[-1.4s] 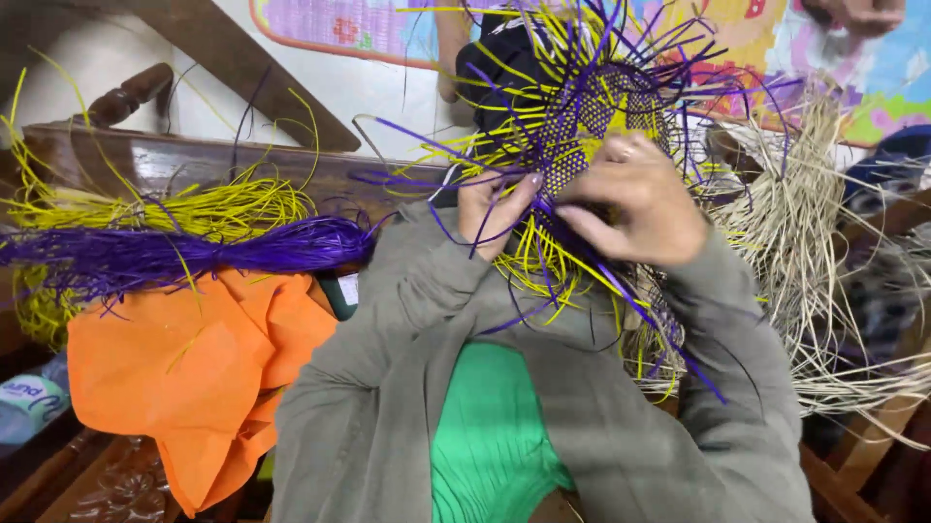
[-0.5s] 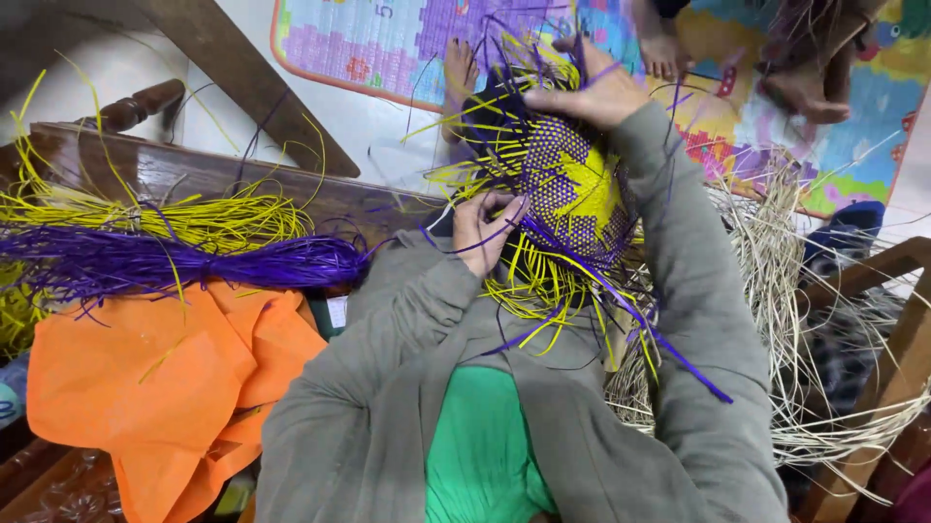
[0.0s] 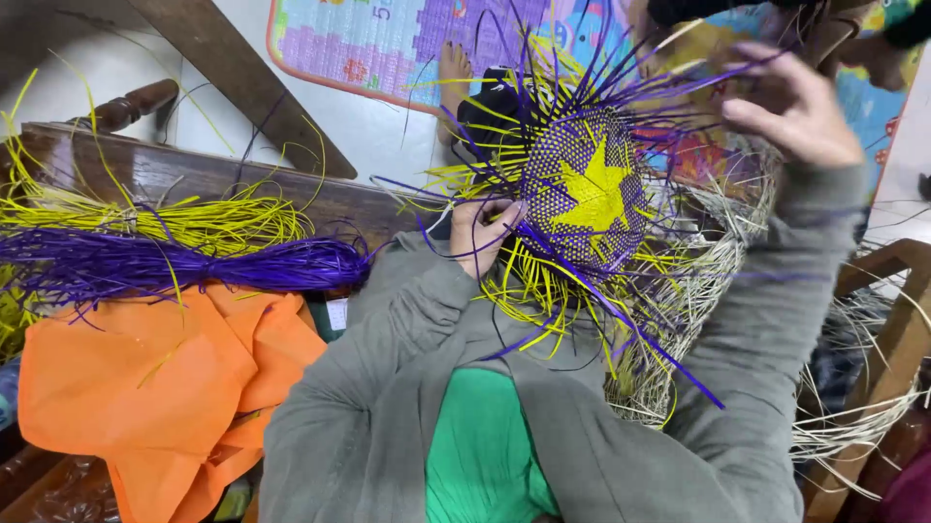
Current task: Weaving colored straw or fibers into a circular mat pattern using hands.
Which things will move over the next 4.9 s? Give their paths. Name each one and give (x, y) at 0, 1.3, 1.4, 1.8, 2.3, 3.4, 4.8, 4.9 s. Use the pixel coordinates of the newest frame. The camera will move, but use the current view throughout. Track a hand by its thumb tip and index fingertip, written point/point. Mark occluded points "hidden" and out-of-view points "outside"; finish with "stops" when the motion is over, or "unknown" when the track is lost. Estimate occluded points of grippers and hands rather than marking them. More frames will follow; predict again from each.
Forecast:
purple and yellow woven straw piece with star: (585, 189) (583, 207) (589, 212) (596, 199) (597, 194) (596, 227) (598, 211) (599, 206)
left hand: (521, 204)/(518, 208) (538, 225)/(532, 220) (539, 221)/(534, 215) (547, 213)/(537, 204) (536, 214)/(538, 205) (465, 441)/(492, 434) (586, 423)/(591, 408) (588, 423)/(594, 412)
right hand: (729, 111)/(734, 49) (564, 226)/(641, 184) (562, 224)/(648, 196) (545, 230)/(545, 228) (542, 211)/(536, 194) (546, 214)/(537, 212) stops

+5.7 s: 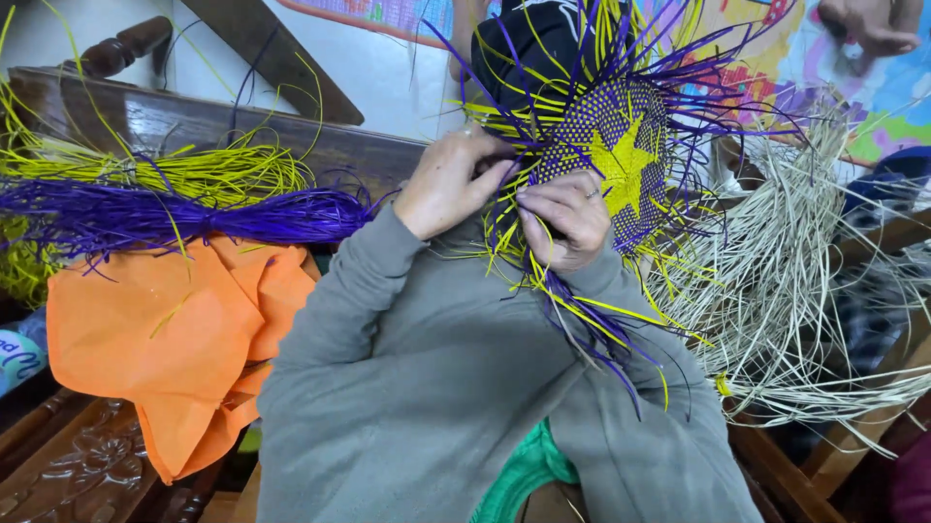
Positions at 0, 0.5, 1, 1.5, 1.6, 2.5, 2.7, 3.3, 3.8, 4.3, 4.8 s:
purple and yellow woven straw piece with star: (612, 163) (606, 163) (600, 143) (606, 133) (605, 132) (613, 128) (612, 127) (614, 125) (613, 126) (608, 156) (622, 160)
left hand: (513, 163)/(515, 154) (532, 164)/(530, 170) (527, 159)/(529, 157) (532, 158)/(534, 155) (524, 159)/(525, 154) (529, 166)/(526, 159) (525, 153)/(524, 152) (526, 155)/(526, 153) (537, 158)/(537, 156) (559, 153)/(559, 144) (560, 165)/(560, 158)
right hand: (521, 210)/(517, 200) (509, 217)/(492, 197) (591, 219)/(571, 189) (520, 156)/(534, 155) (525, 151)/(530, 146) (517, 127)/(509, 127) (522, 133)/(520, 126) (527, 147)/(526, 135) (542, 189)/(546, 178) (575, 198)/(591, 179) (601, 226)/(557, 256)

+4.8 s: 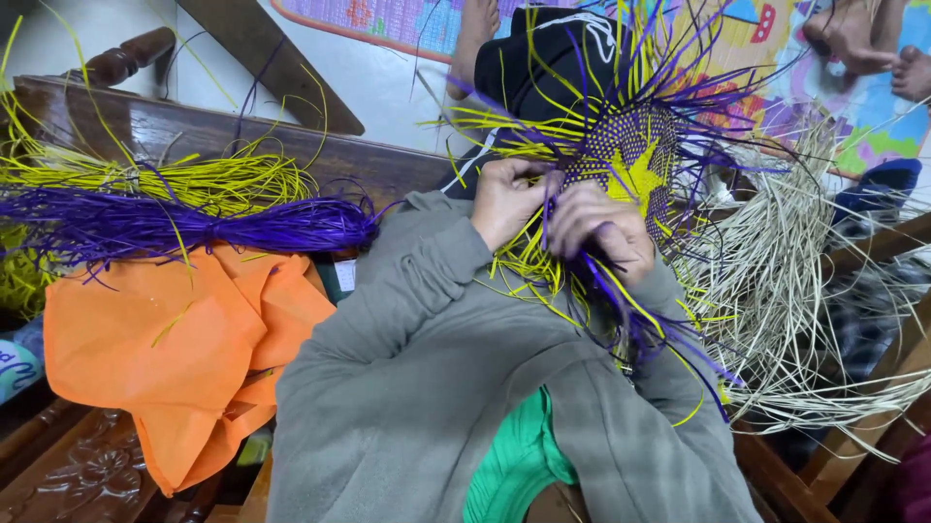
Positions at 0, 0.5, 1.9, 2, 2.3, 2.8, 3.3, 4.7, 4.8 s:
purple and yellow woven straw piece with star: (623, 171) (636, 175) (624, 179) (624, 176) (620, 163) (621, 159) stops
left hand: (561, 176)/(561, 169) (570, 176)/(564, 168) (558, 170)/(547, 154) (561, 171)/(552, 158) (552, 172)/(554, 155) (558, 160)/(568, 150) (549, 164)/(544, 167) (542, 174)/(541, 180) (545, 170)/(547, 176)
right hand: (606, 234)/(562, 264) (573, 190)/(565, 182) (535, 208)/(513, 204) (534, 209)/(511, 205) (580, 194)/(576, 172) (566, 201)/(568, 172) (549, 175)/(543, 176) (540, 174)/(548, 170) (545, 183)/(546, 179)

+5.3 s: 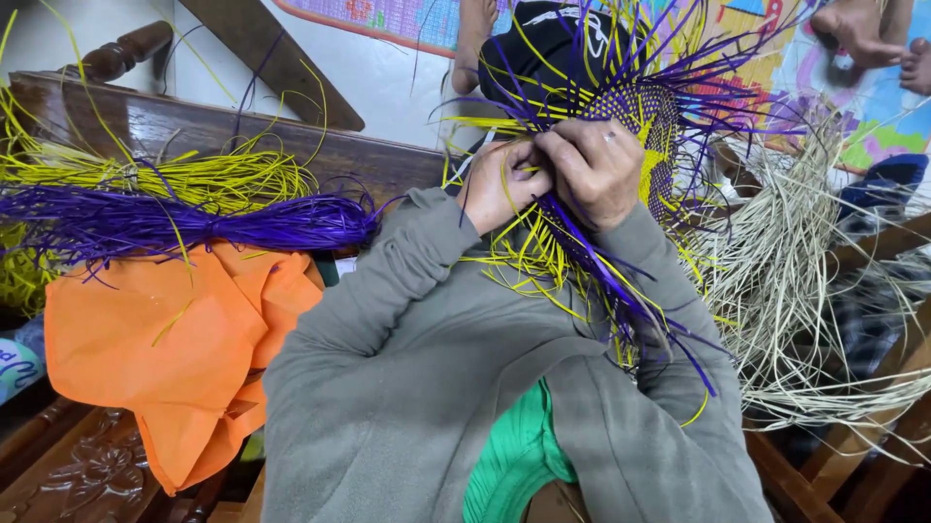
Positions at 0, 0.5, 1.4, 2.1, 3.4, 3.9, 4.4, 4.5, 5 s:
purple and yellow woven straw piece with star: (631, 148) (629, 144) (631, 145) (647, 161) (654, 169) (642, 170) (634, 160) (632, 156) (634, 149)
left hand: (548, 170)/(535, 172) (560, 154)/(556, 161) (567, 154)/(557, 151) (562, 163)/(553, 159) (576, 153)/(553, 149) (559, 165)/(559, 153) (561, 162)/(561, 153) (559, 161)/(561, 152) (554, 154)/(554, 159)
right hand: (532, 164)/(542, 140) (555, 162)/(556, 149) (562, 170)/(557, 150) (565, 174)/(565, 161) (584, 198)/(578, 171) (577, 196)/(572, 172) (577, 164)/(570, 153) (573, 167)/(570, 157) (568, 171)/(565, 157)

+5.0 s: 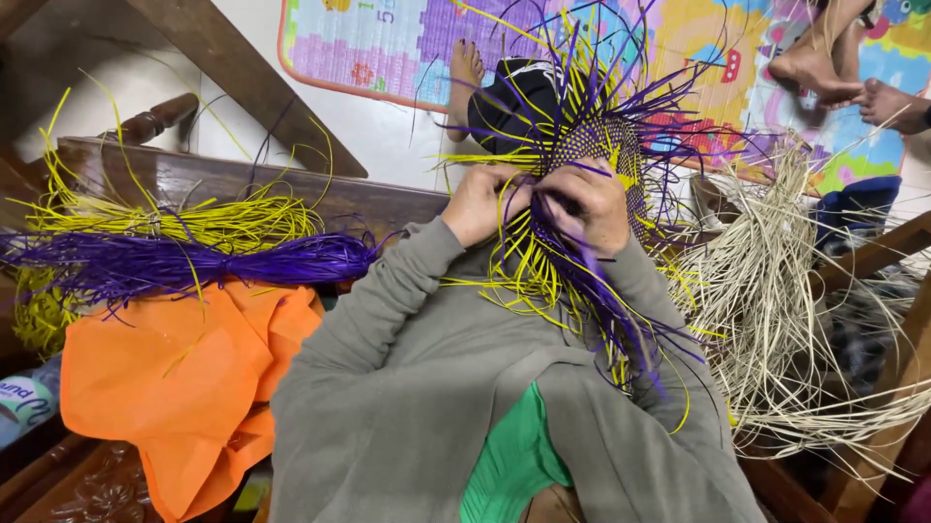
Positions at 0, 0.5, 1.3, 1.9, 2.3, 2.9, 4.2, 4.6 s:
purple and yellow woven straw piece with star: (599, 177) (603, 170) (620, 189) (611, 185) (614, 186) (627, 199) (634, 207) (633, 204)
left hand: (532, 186)/(532, 191) (539, 185)/(534, 185) (534, 189)/(537, 182) (548, 181)/(541, 176) (570, 172)/(550, 189) (559, 189)/(549, 188) (583, 184)/(566, 204) (580, 185)/(571, 190)
right hand: (542, 197)/(538, 186) (548, 190)/(538, 185) (549, 181)/(550, 161) (560, 213)/(562, 210) (554, 217)/(555, 207) (547, 227)/(558, 215) (545, 233)/(558, 234) (546, 234)/(559, 234)

